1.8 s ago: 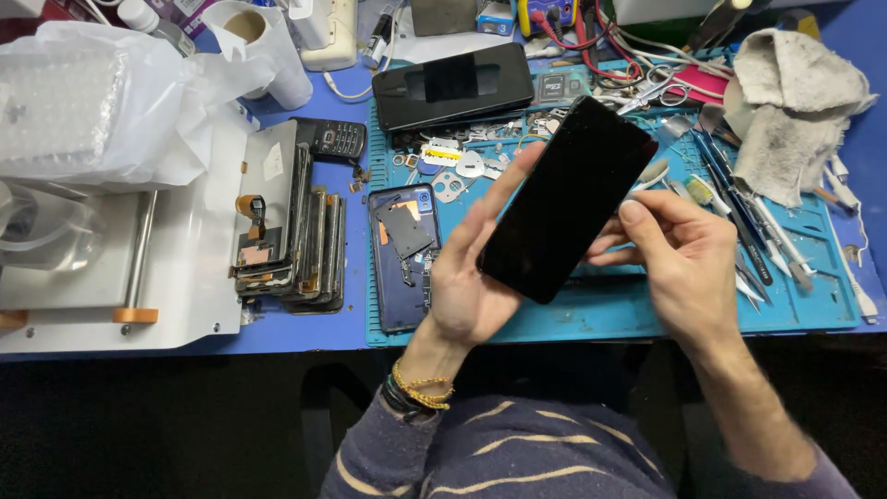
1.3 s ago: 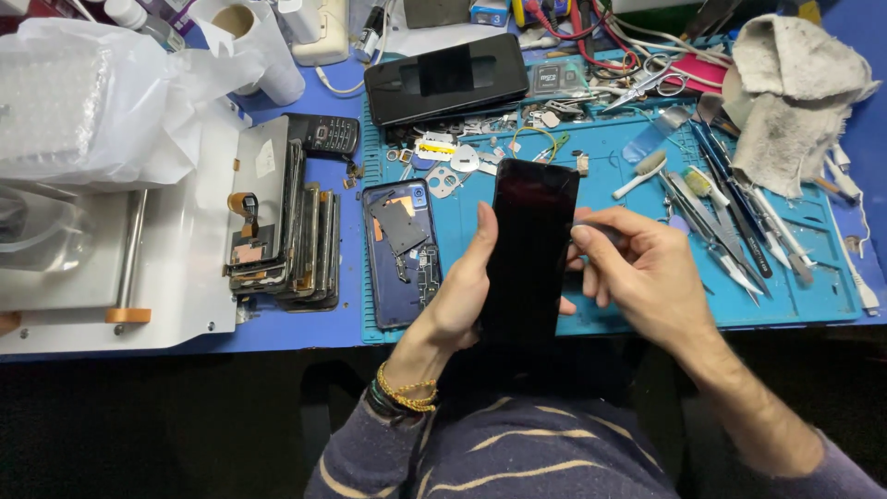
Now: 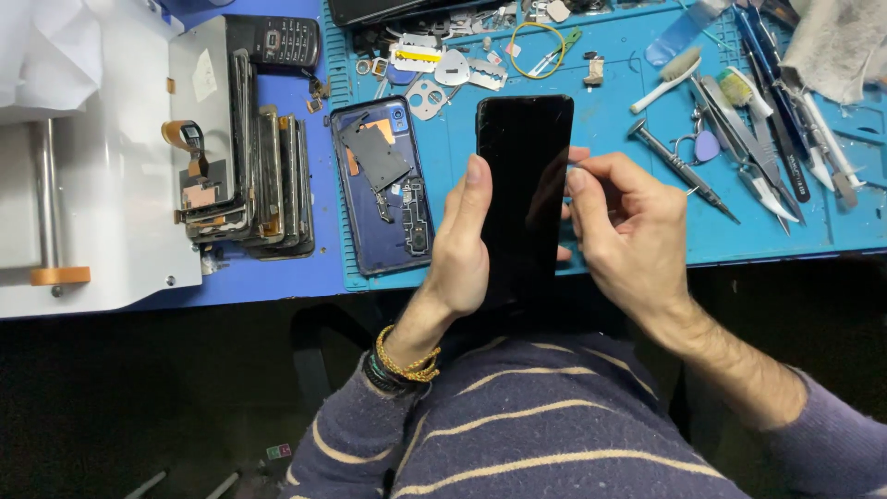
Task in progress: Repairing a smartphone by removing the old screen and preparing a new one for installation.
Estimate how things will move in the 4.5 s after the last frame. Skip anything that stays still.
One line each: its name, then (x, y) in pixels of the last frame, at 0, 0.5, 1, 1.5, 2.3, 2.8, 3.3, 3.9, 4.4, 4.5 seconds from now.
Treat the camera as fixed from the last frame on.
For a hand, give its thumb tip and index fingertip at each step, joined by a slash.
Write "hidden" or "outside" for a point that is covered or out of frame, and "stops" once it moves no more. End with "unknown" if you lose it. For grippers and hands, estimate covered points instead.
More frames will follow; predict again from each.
smartphone body with grey inner frame: (520, 205) (503, 200) (511, 201) (504, 210) (503, 213) (503, 209) (472, 202) (468, 196) (453, 192) (454, 191)
phone screen panel with flex cable: (521, 202) (503, 197) (511, 198) (504, 207) (503, 209) (503, 205) (473, 199) (468, 193) (453, 190) (454, 189)
left hand: (468, 158)/(562, 147) (444, 151)/(544, 139) (450, 163)/(534, 148) (441, 158)/(547, 138) (432, 156)/(539, 147) (435, 150)/(541, 149) (397, 156)/(501, 141) (393, 162)/(504, 153) (376, 170)/(473, 141) (373, 172)/(473, 140)
right hand: (572, 175)/(563, 180) (561, 177)/(556, 211) (562, 170)/(563, 185) (557, 177)/(548, 160) (554, 199)/(550, 202) (553, 206)/(553, 210) (525, 199)/(517, 173) (532, 236)/(533, 233) (534, 254)/(535, 250) (538, 257)/(543, 255)

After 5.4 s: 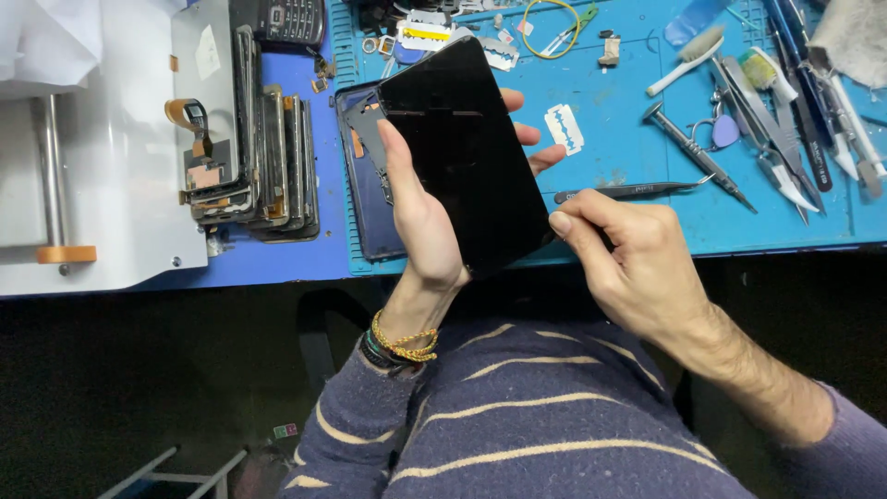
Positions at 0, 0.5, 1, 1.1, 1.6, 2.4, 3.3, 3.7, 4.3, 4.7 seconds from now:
smartphone body with grey inner frame: (467, 158) (482, 168) (506, 182) (505, 184) (502, 180) (506, 181) (524, 137) (553, 147) (579, 151) (576, 147)
phone screen panel with flex cable: (467, 155) (482, 165) (506, 180) (505, 183) (502, 179) (506, 180) (565, 141) (610, 141) (645, 154) (628, 176)
thin blue plastic pry film: hidden hidden hidden (564, 168) (569, 165) hidden (569, 147) hidden hidden hidden
left hand: (374, 128)/(499, 99) (398, 132)/(531, 122) (435, 124)/(536, 120) (432, 127)/(540, 124) (419, 116)/(564, 142) (431, 116)/(548, 123) (496, 226)/(501, 67) (581, 233)/(502, 70) (622, 235)/(491, 98) (582, 276)/(424, 118)
right hand: (560, 221)/(560, 219) (551, 181)/(547, 176) (568, 153)/(549, 139) (575, 167)/(558, 157) (579, 159)/(558, 146) (576, 156)/(568, 158) (586, 158)/(581, 141) (625, 155)/(617, 106) (585, 266)/(580, 214) (550, 248)/(566, 142)

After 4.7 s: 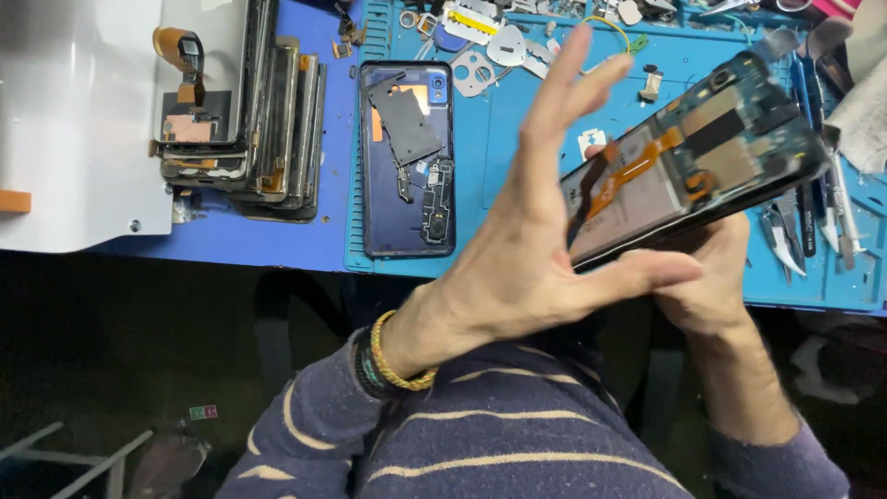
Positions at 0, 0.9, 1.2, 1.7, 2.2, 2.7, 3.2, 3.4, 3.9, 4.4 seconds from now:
smartphone body with grey inner frame: (682, 164) (732, 157) (733, 156) (739, 177) (754, 173) (646, 132) (601, 98) (588, 93) (499, 76) (538, 198)
phone screen panel with flex cable: (735, 205) (794, 195) (779, 215) (768, 191) (756, 166) (744, 140) (759, 140) (781, 142) (816, 131) (762, 112)
left hand: (672, 300)/(555, 97) (661, 285)/(631, 131) (655, 287)/(629, 152) (657, 290)/(642, 142) (661, 293)/(640, 139) (636, 257)/(616, 96) (627, 228)/(600, 89) (624, 220)/(603, 95) (608, 212)/(567, 76) (655, 249)/(592, 113)
right hand: (610, 260)/(633, 152) (704, 241)/(702, 137) (703, 256)/(720, 127) (697, 260)/(723, 137) (725, 281)/(760, 157) (679, 226)/(708, 134) (720, 198)/(747, 92) (740, 197)/(745, 93) (784, 185)/(777, 85) (637, 192)/(757, 67)

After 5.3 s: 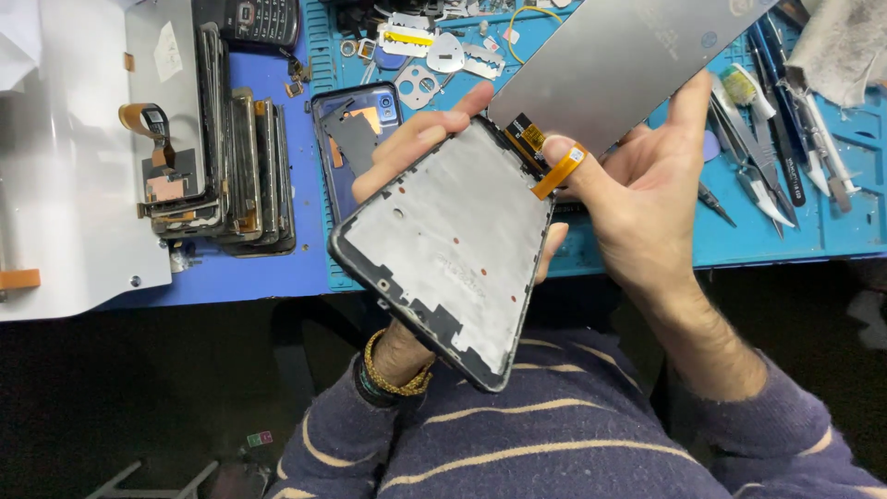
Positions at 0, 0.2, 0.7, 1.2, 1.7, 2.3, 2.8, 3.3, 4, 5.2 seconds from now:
smartphone body with grey inner frame: (450, 247) (436, 243) (442, 227) (579, 103) (548, 97) (545, 187) (544, 132) (500, 135) (398, 240) (405, 215)
phone screen panel with flex cable: (624, 67) (622, 66) (629, 60) hidden hidden (597, 77) (606, 76) (589, 90) (628, 77) (686, 65)
left hand: (576, 235)/(437, 142) (569, 239)/(429, 133) (565, 231)/(434, 139) (554, 201)/(450, 99) (546, 208)/(434, 100) (553, 230)/(454, 118) (554, 216)/(453, 105) (547, 223)/(444, 115) (521, 249)/(426, 133) (516, 225)/(414, 124)
right hand: (552, 145)/(649, 39) (576, 133)/(851, 16) (560, 191)/(554, 162) (571, 181)/(582, 96) (582, 167)/(564, 141) (553, 168)/(566, 167) (553, 198)/(524, 147) (578, 151)/(550, 153) (602, 185)/(591, 176) (544, 226)/(577, 196)

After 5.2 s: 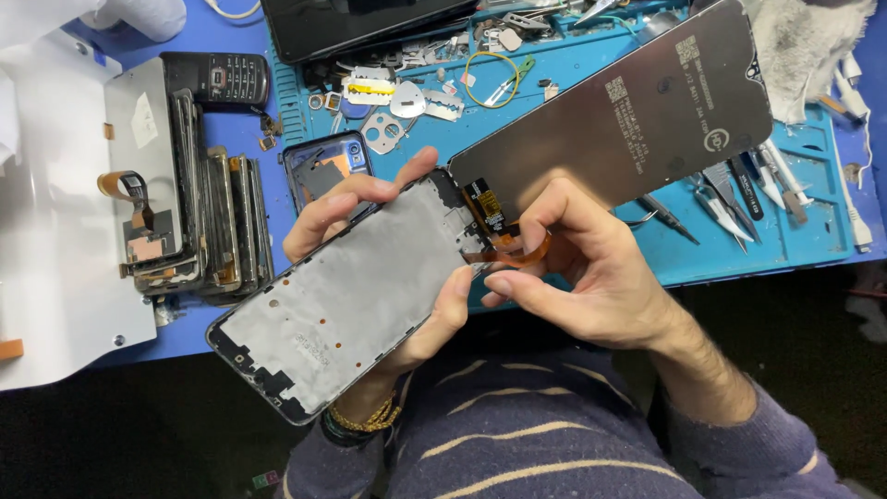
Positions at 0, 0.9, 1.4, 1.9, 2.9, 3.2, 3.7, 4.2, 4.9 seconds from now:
smartphone body with grey inner frame: (353, 294) (345, 295) (338, 282) (342, 280) (341, 280) (349, 274) (311, 263) (303, 243) (301, 258)
phone screen panel with flex cable: (617, 125) (596, 125) (566, 143) (554, 144) (571, 149) (566, 149) (582, 208) (569, 234) (571, 232)
left hand: (468, 287)/(351, 213) (465, 275)/(352, 195) (455, 279)/(318, 185) (453, 283)/(315, 171) (458, 293)/(314, 172) (461, 286)/(326, 171) (344, 273)/(306, 158) (344, 262)/(357, 169) (374, 231)/(369, 176)
right hand: (502, 279)/(529, 250) (527, 234)/(526, 201) (536, 193)/(586, 120) (550, 182)/(562, 158) (593, 182)/(581, 187) (583, 180)/(574, 193) (522, 226)/(517, 157) (505, 243)/(501, 173) (507, 247)/(497, 183)

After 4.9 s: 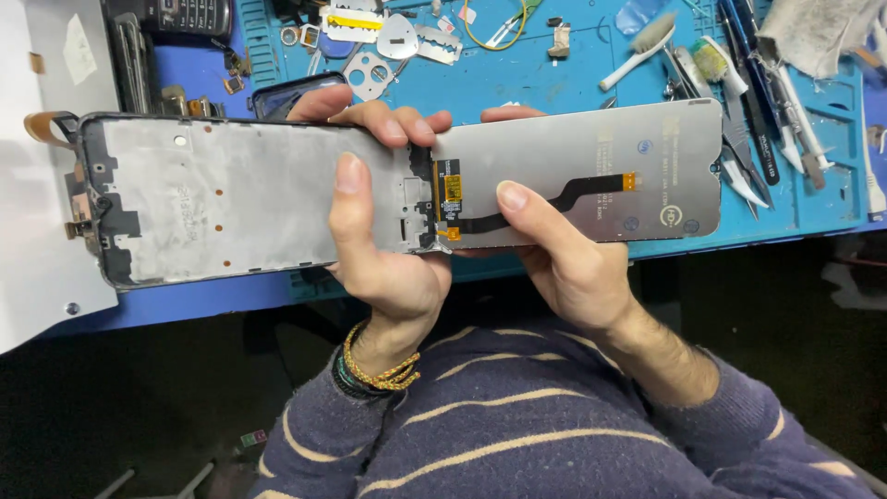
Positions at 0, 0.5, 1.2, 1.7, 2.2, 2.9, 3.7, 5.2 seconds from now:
smartphone body with grey inner frame: (263, 197) (252, 181) (247, 165) (278, 159) (303, 152) (432, 221) (412, 200) (416, 182)
phone screen panel with flex cable: (579, 176) (584, 182) (590, 179) (598, 175) (708, 152) (703, 146) (698, 138) (596, 185)
left hand: (352, 166)/(345, 101) (365, 152)/(352, 105) (363, 149)/(362, 115) (346, 147)/(383, 112) (341, 137)/(400, 85) (445, 221)/(485, 223) (441, 229)/(409, 159) (566, 308)/(557, 224)
right hand: (506, 192)/(497, 118) (515, 194)/(504, 121) (522, 196)/(504, 125) (554, 183)/(519, 133) (672, 166)/(635, 117) (822, 139)/(814, 77) (709, 114)/(629, 110) (732, 81)/(537, 129)

